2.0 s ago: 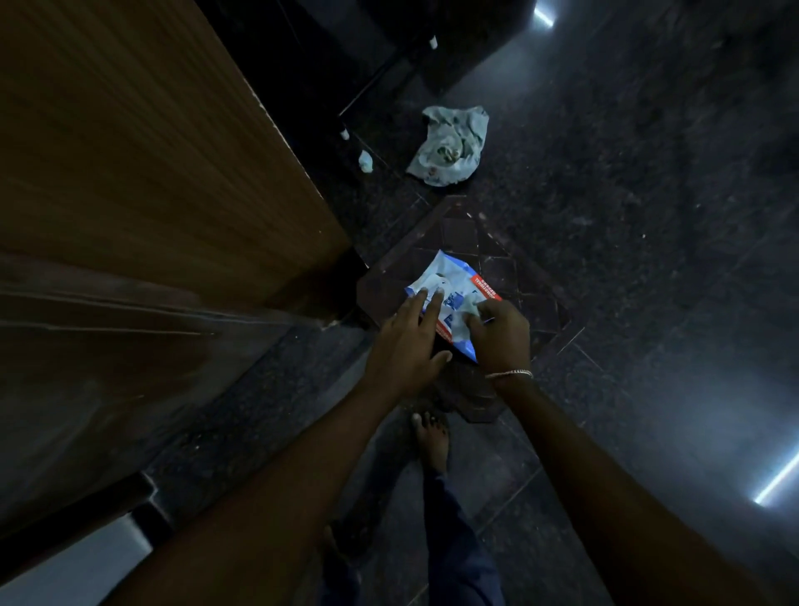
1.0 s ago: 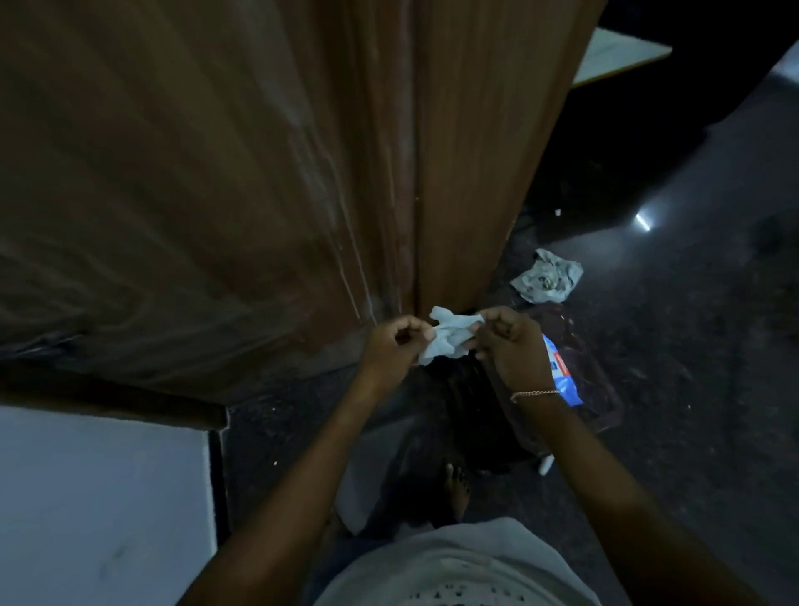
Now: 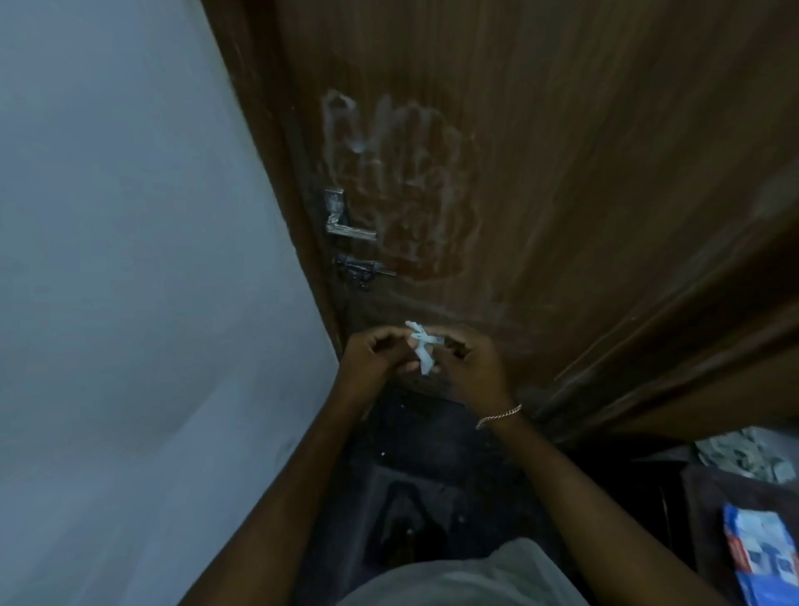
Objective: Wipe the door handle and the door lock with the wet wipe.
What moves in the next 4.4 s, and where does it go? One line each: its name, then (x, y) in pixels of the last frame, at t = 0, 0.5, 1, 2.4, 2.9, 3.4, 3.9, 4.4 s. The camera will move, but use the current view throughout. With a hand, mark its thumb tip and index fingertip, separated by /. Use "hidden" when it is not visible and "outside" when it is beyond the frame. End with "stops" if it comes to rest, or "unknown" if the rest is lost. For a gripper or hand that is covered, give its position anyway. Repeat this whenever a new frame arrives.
white wet wipe: (423, 345) (380, 307) (360, 239) (343, 235) (329, 231) (327, 231) (323, 229) (342, 226)
left hand: (414, 342)/(418, 334) (363, 303)/(373, 301) (340, 260)/(335, 253) (327, 256)/(324, 229) (325, 258)/(324, 231) (323, 258)/(324, 229) (324, 252)/(329, 231) (325, 251)/(323, 228)
right hand: (427, 347)/(422, 331) (385, 299)/(381, 298) (369, 239)/(366, 239) (356, 237)/(357, 235) (342, 234)/(343, 234) (331, 236)/(337, 233) (322, 228)/(331, 234) (352, 223)/(351, 222)

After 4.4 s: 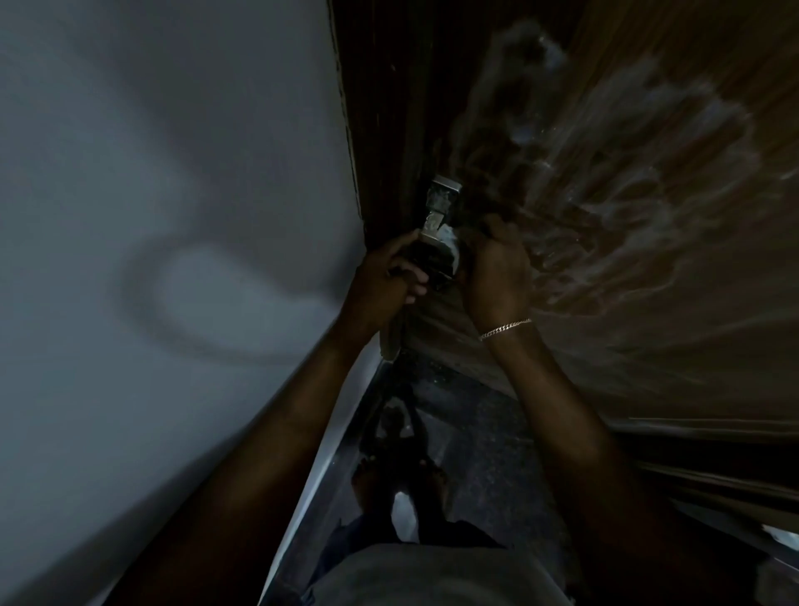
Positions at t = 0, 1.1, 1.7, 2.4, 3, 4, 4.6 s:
white wet wipe: (449, 244) (423, 231) (427, 228) (423, 224) (446, 238) (430, 203) (426, 203)
right hand: (466, 244)/(463, 239) (437, 244)/(430, 234) (441, 244)/(446, 221) (439, 241)/(435, 218) (468, 249)/(459, 239) (438, 218)/(434, 198) (445, 206)/(444, 196)

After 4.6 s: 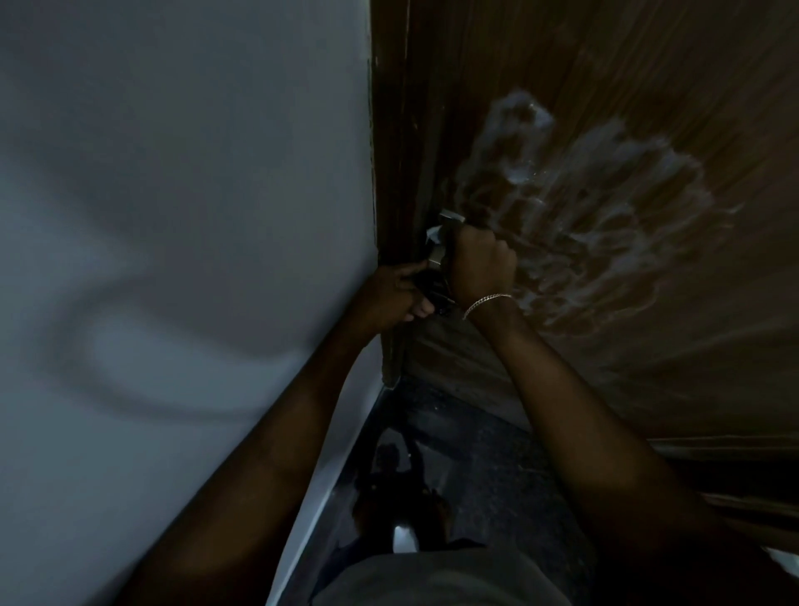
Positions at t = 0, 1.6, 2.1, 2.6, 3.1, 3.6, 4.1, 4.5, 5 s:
white wet wipe: (434, 234) (433, 279) (436, 281) (436, 279) (431, 279) (442, 286) (437, 275) (473, 289) (424, 265)
right hand: (452, 236)/(450, 228) (445, 284)/(446, 281) (449, 287)/(448, 282) (450, 285)/(452, 275) (439, 276)/(444, 273) (447, 287)/(451, 288) (453, 283)/(449, 271) (494, 299)/(487, 282) (443, 271)/(444, 262)

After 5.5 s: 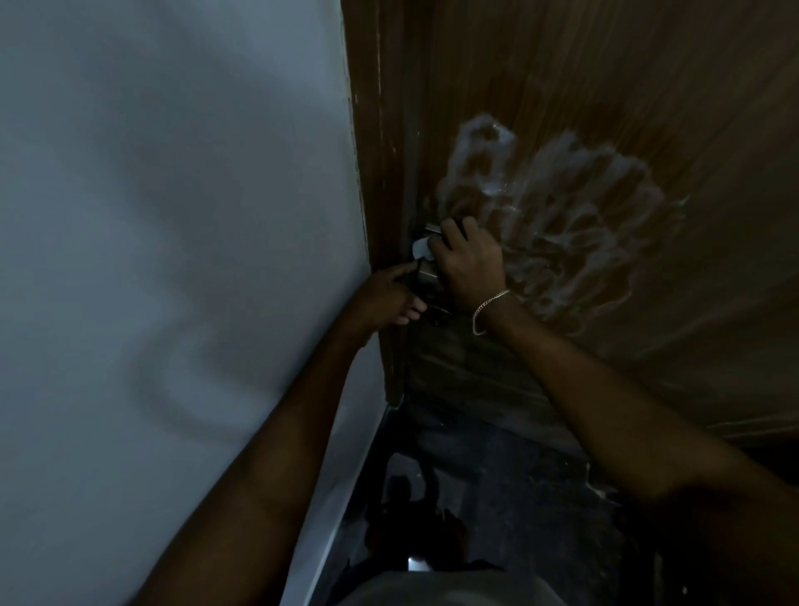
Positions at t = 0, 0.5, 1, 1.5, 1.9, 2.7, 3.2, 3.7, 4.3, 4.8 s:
white wet wipe: (422, 249) (440, 286) (464, 343) (475, 349) (453, 325) (438, 325) hidden hidden hidden hidden
metal door lock hasp: hidden hidden (443, 314) (440, 323) (435, 333) (428, 337) (436, 328) (436, 330) (425, 344) (429, 339)
left hand: (416, 299)/(415, 264) (422, 332)/(418, 319) (439, 337)/(443, 320) (436, 331)/(438, 326) (419, 339)/(425, 330) (426, 337)/(429, 334) (412, 340)/(423, 338) (418, 330)/(424, 332) (421, 341)/(425, 340) (424, 340)/(426, 339)
right hand: (442, 246)/(444, 242) (463, 286)/(457, 278) (469, 340)/(459, 334) (479, 345)/(480, 333) (461, 321)/(459, 322) (444, 336)/(443, 323) (427, 352)/(427, 340) (442, 349)/(441, 343) (428, 328)/(428, 315) (443, 323)/(443, 314)

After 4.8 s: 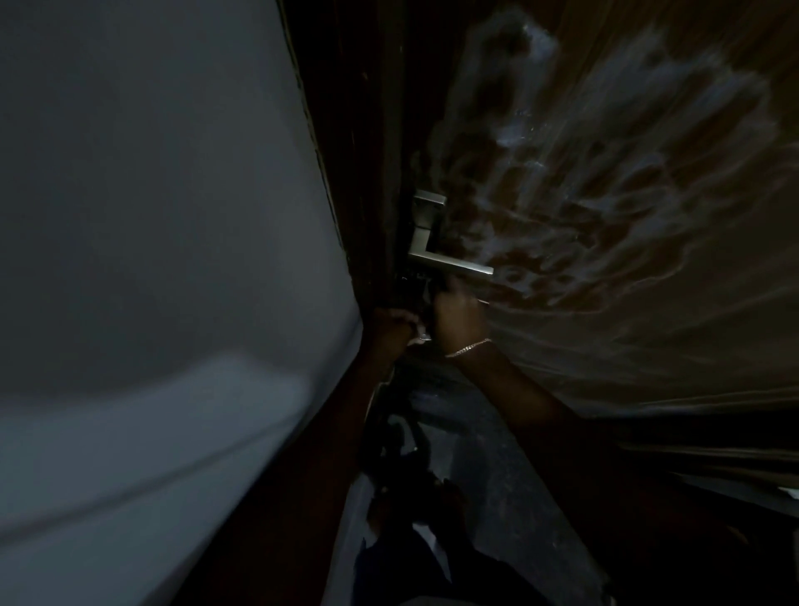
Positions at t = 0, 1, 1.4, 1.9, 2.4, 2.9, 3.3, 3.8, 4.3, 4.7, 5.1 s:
white wet wipe: hidden (466, 298) (472, 300) (439, 296) (406, 291) (441, 295) (437, 310) (435, 313) (418, 309) (413, 333) (455, 290)
metal door lock hasp: (422, 327) (431, 318) (431, 319) (428, 319) (426, 319) (423, 319) (424, 321) (423, 319) (418, 322) (421, 310) (425, 314)
right hand: (438, 309)/(437, 297) (474, 318)/(469, 307) (480, 316)/(477, 306) unknown

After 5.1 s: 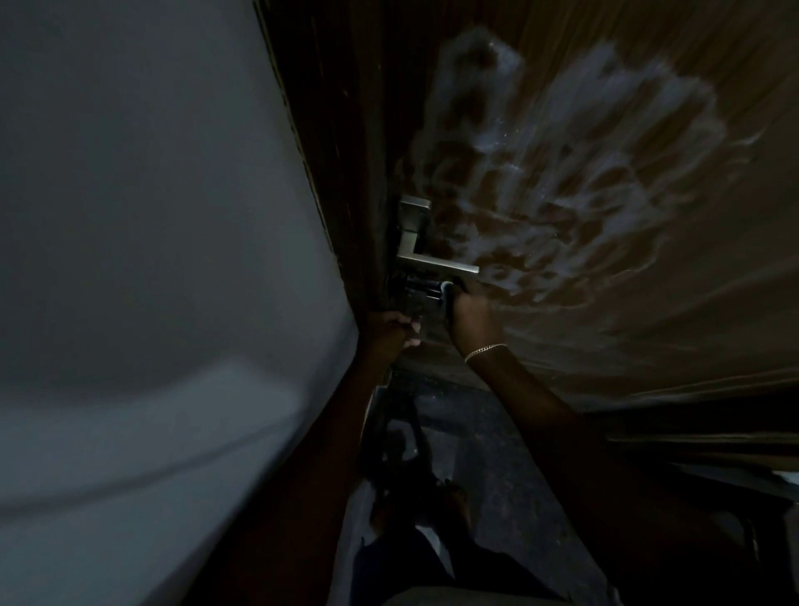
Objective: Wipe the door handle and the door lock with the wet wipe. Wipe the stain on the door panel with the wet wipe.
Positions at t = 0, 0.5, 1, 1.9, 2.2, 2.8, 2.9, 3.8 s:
white wet wipe: (446, 290) (461, 295) (469, 299) (515, 274) (517, 71) (468, 71) (449, 35) (453, 67)
left hand: (420, 328)/(414, 325) (419, 329)/(413, 324) (416, 330)/(411, 324) (415, 290)/(408, 285) (414, 227)/(418, 222) (408, 258)/(410, 269) (413, 269)/(411, 282) (412, 267)/(405, 278)
right hand: (451, 299)/(445, 294) (466, 310)/(463, 304) (474, 306)/(473, 302) (529, 269)/(520, 259) (528, 85)/(532, 57) (475, 107)/(475, 81) (460, 80)/(456, 42) (469, 99)/(466, 57)

